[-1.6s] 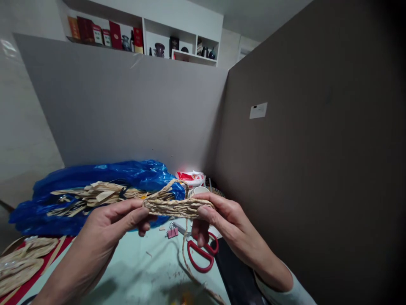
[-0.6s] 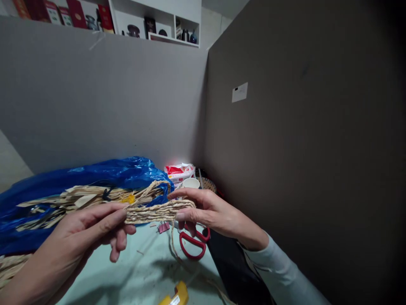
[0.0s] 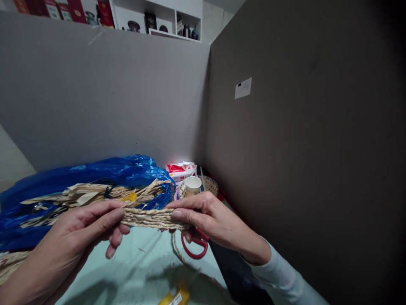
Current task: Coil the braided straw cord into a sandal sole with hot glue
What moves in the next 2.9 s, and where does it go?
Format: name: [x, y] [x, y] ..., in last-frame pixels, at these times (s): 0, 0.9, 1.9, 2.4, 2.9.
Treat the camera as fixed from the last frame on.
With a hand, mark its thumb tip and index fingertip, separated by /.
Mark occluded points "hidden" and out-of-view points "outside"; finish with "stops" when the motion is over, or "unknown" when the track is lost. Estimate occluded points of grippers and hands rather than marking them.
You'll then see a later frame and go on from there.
coiled braided straw sole: [154, 219] [159, 219] [158, 193] [143, 185] [170, 203]
left hand: [131, 209]/[130, 213] [135, 210]/[140, 212] [140, 204]/[136, 211] [119, 200]/[114, 205] [145, 213]/[145, 212]
right hand: [170, 214]/[157, 220] [175, 205]/[178, 217] [132, 250]/[149, 271] [134, 245]/[131, 256] [145, 241]/[147, 249]

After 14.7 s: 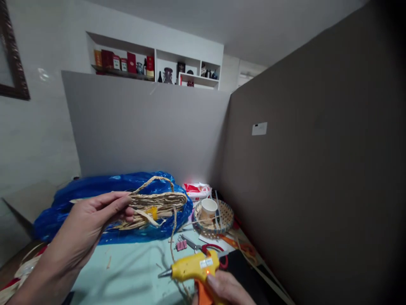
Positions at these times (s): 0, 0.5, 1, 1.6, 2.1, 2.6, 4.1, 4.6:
coiled braided straw sole: [157, 203] [153, 205] [196, 283] [213, 302] [208, 293] [207, 289] [206, 293] [206, 280]
left hand: [137, 199]/[133, 194] [129, 201]/[129, 196] [173, 239]/[172, 246] [192, 256]/[190, 273] [192, 244]/[192, 252] [194, 254]/[192, 258] [193, 250]/[188, 263] [198, 244]/[196, 253]

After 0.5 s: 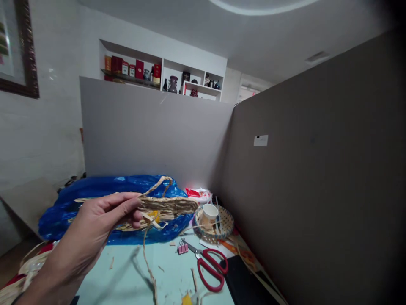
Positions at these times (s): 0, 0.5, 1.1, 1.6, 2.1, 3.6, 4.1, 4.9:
coiled braided straw sole: [167, 206] [207, 278] [221, 297] [215, 290] [215, 287] [213, 290] [213, 279] [213, 277]
left hand: [147, 201]/[145, 197] [185, 238]/[183, 244] [201, 256]/[197, 272] [199, 245]/[198, 253] [201, 254]/[198, 259] [201, 251]/[195, 263] [205, 246]/[202, 254] [200, 244]/[198, 249]

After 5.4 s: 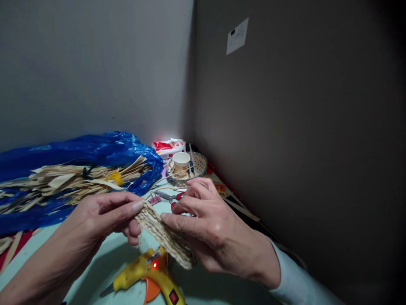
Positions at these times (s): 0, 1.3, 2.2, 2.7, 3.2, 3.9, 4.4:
coiled braided straw sole: [164, 234] [170, 205] [165, 212] [164, 212] [167, 218] [170, 225] [165, 216]
left hand: [149, 202]/[148, 210] [153, 190]/[157, 183] [166, 200]/[163, 207] [163, 196]/[159, 195] [165, 197]/[160, 196] [169, 203]/[163, 205] [166, 200]/[158, 196]
right hand: [179, 231]/[162, 226] [176, 213]/[170, 205] [171, 214]/[164, 212] [167, 221]/[166, 189] [179, 204]/[172, 197] [173, 213]/[169, 220] [165, 237]/[166, 219]

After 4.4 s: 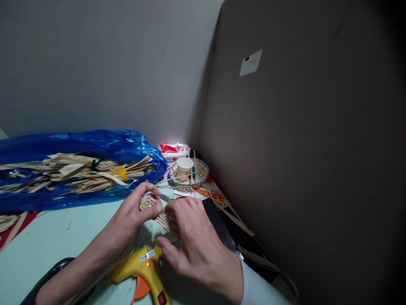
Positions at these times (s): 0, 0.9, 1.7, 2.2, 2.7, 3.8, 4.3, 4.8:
coiled braided straw sole: [164, 217] [166, 209] [169, 212] [166, 207] [165, 204] [89, 149] [141, 173] [179, 196]
left hand: [166, 201]/[159, 196] [112, 164]/[112, 168] [159, 215]/[175, 202] [153, 205]/[166, 198] [140, 200]/[155, 193] [73, 165]/[74, 148] [118, 189]/[125, 174] [158, 209]/[162, 190]
right hand: [160, 238]/[163, 220] [174, 220]/[168, 211] [174, 222]/[169, 211] [163, 233]/[166, 198] [196, 179]/[198, 185] [180, 198]/[189, 220] [167, 213]/[160, 221] [183, 196]/[183, 206]

